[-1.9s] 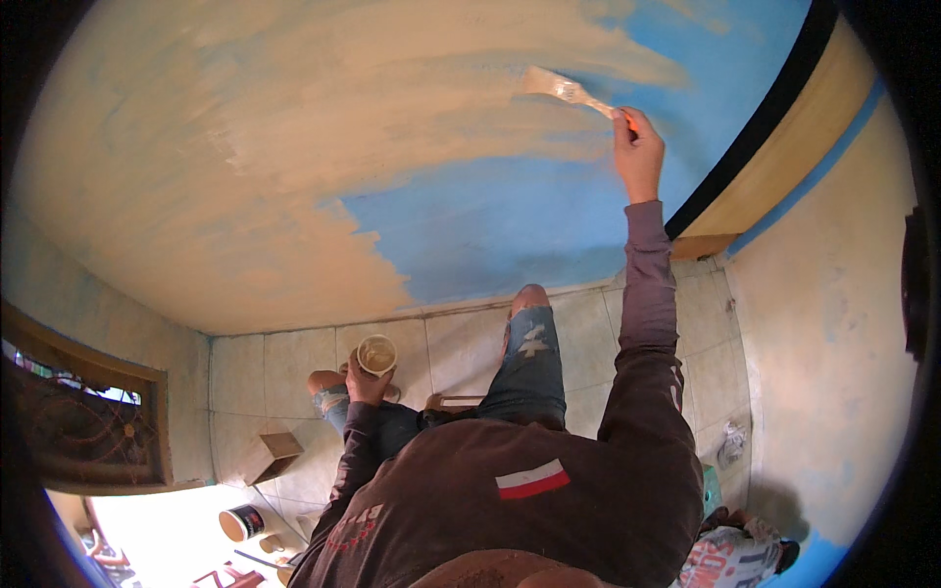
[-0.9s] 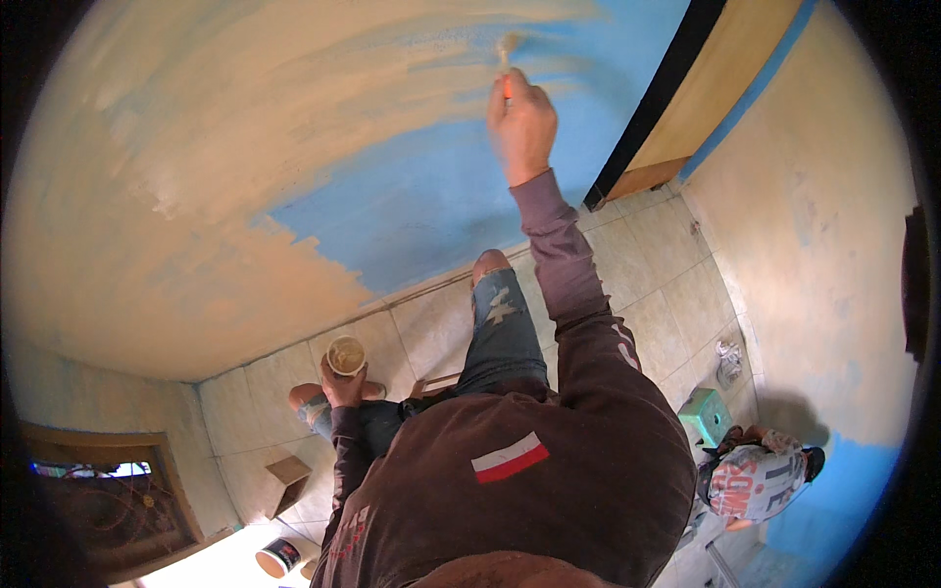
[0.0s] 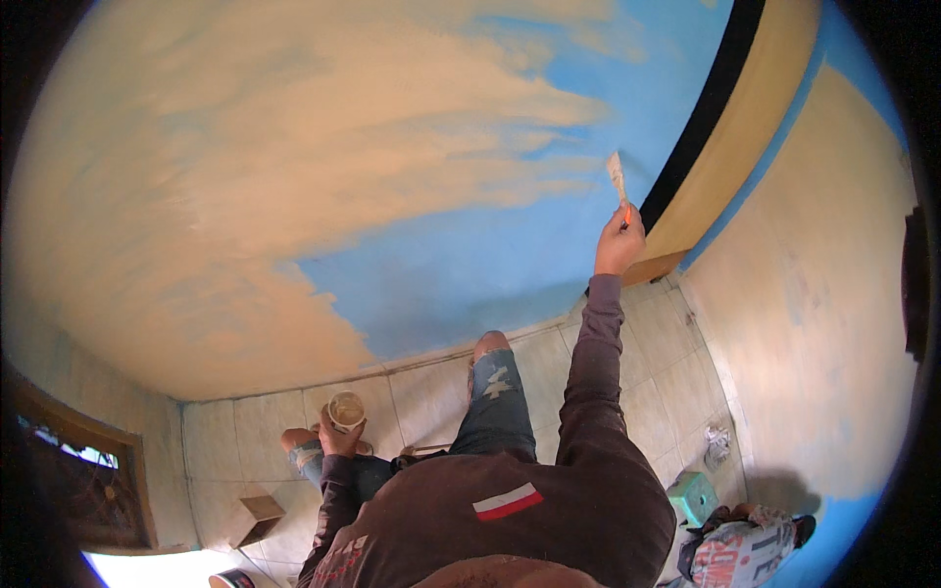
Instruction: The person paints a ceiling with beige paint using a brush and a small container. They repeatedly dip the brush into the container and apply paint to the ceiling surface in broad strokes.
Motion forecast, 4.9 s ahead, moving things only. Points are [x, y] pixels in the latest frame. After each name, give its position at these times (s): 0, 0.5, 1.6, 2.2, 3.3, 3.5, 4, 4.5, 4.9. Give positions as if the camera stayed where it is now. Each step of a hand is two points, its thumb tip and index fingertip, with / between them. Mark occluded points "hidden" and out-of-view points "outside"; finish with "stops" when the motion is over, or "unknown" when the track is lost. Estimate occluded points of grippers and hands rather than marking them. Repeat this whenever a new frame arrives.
paintbrush with orange-tipped handle: [619, 184] [469, 188] [483, 216] [591, 210] [492, 215] [470, 218] [397, 243] [518, 215] [625, 208]
right hand: [620, 203]/[623, 202] [507, 212]/[506, 207] [485, 251]/[489, 243] [601, 224]/[605, 226] [474, 238]/[491, 235] [452, 245]/[468, 241] [395, 274]/[404, 269] [542, 227]/[542, 223] [614, 222]/[618, 216]

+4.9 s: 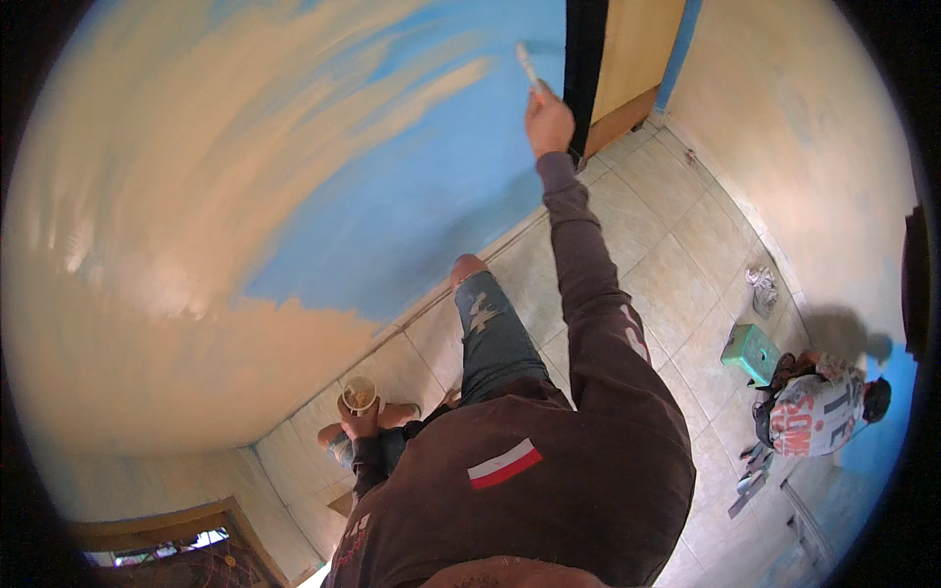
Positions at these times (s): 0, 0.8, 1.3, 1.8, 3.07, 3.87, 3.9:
paintbrush with orange-tipped handle: [531, 72] [357, 168] [296, 242] [483, 98] [485, 93] [394, 165] [398, 165]
right hand: [525, 93]/[528, 83] [360, 204]/[367, 184] [327, 256]/[324, 239] [501, 115]/[503, 107] [512, 101]/[515, 98] [415, 188]/[418, 176] [421, 183]/[424, 173]

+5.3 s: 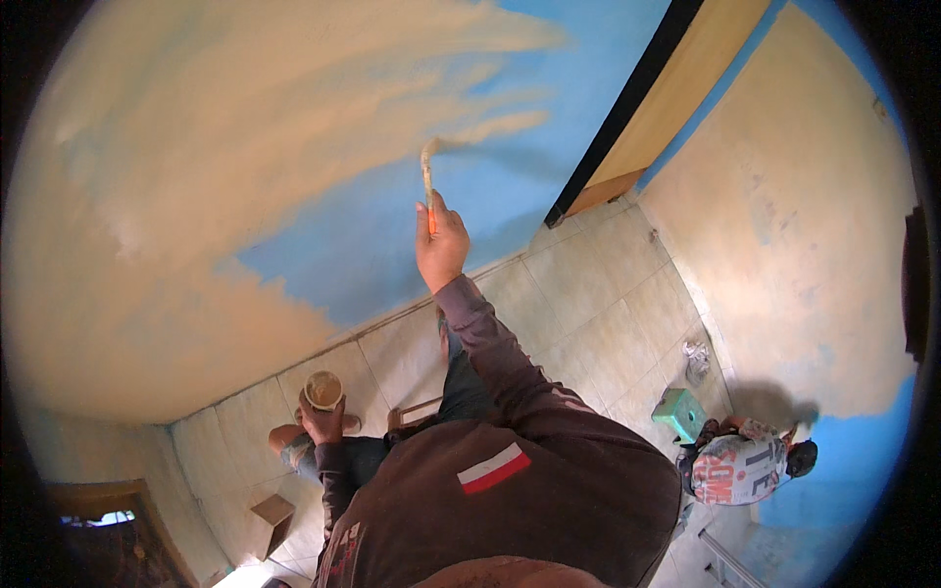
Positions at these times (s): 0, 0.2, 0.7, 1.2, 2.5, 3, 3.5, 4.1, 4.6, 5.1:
paintbrush with orange-tipped handle: [426, 176] [388, 195] [352, 218] [509, 165] [343, 384] [344, 389] [347, 389] [346, 373] stops
small plastic cup of beige paint: [324, 391] [321, 389] [319, 390] [324, 386] [344, 392] [344, 393] [344, 393] [334, 388] stops
left hand: [342, 399]/[303, 385] [341, 397]/[303, 384] [339, 397]/[301, 385] [342, 396]/[304, 384] [362, 401]/[327, 379] [362, 401]/[328, 380] [362, 403]/[328, 380] [355, 397]/[315, 381] [352, 395]/[313, 382] [348, 393]/[309, 383]
right hand: [421, 207]/[433, 192] [389, 229]/[398, 211] [379, 240]/[382, 228] [512, 187]/[516, 179] [344, 386]/[352, 376] [345, 392]/[352, 384] [348, 391]/[354, 383] [359, 353]/[370, 357] [376, 360]/[384, 363] [373, 359]/[377, 360]

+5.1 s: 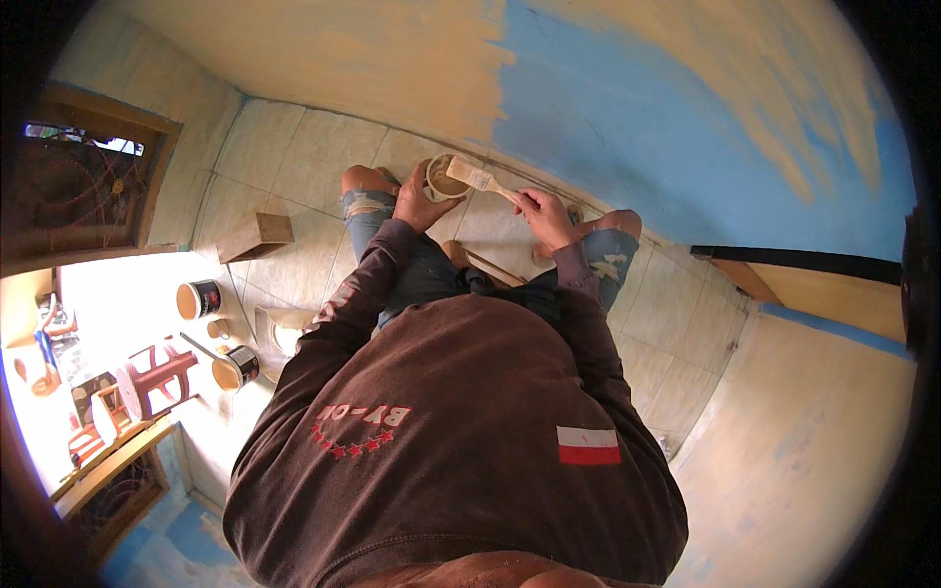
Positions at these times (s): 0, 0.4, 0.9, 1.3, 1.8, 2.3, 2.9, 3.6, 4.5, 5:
paintbrush with orange-tipped handle: [484, 181] [485, 182] [486, 184] [491, 185] [496, 181] [501, 178] [503, 175] [500, 177] [470, 116] outside
right hand: [514, 196]/[513, 200] [515, 196]/[515, 201] [518, 198]/[517, 204] [524, 201]/[520, 208] [529, 200]/[523, 202] [534, 198]/[529, 202] [532, 196]/[526, 199] [531, 199]/[525, 203] [505, 138]/[499, 150] outside

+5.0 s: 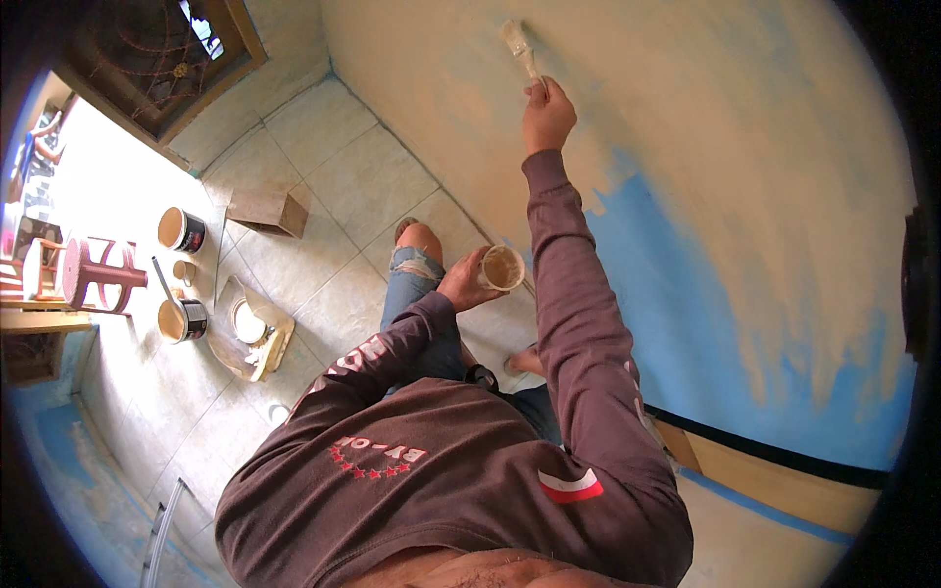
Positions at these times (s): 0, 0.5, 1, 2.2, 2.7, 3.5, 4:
paintbrush with orange-tipped handle: [525, 54] [628, 178] [512, 45] [475, 15] [585, 94] [474, 17] [617, 164]
right hand: [537, 84]/[538, 84] [629, 215]/[629, 209] [523, 68]/[526, 76] [501, 42]/[494, 17] [611, 138]/[598, 102] [493, 46]/[485, 22] [641, 214]/[632, 177]

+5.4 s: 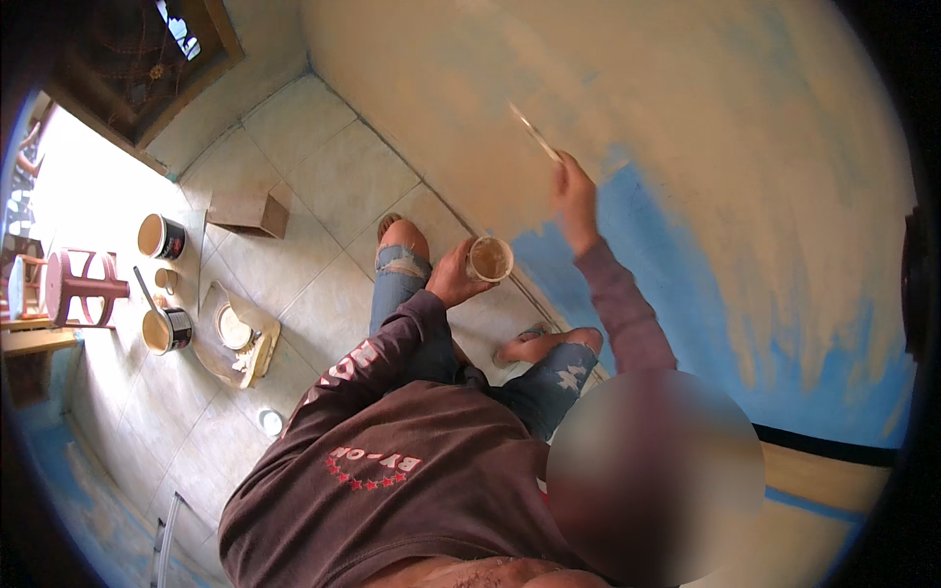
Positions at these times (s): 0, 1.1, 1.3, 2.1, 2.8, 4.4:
paintbrush with orange-tipped handle: [537, 135] [561, 168] [542, 117] [491, 79] [610, 165] [579, 158]
right hand: [557, 164]/[557, 151] [563, 200]/[568, 193] [546, 153]/[549, 149] [498, 103]/[502, 105] [611, 200]/[614, 193] [584, 191]/[587, 184]

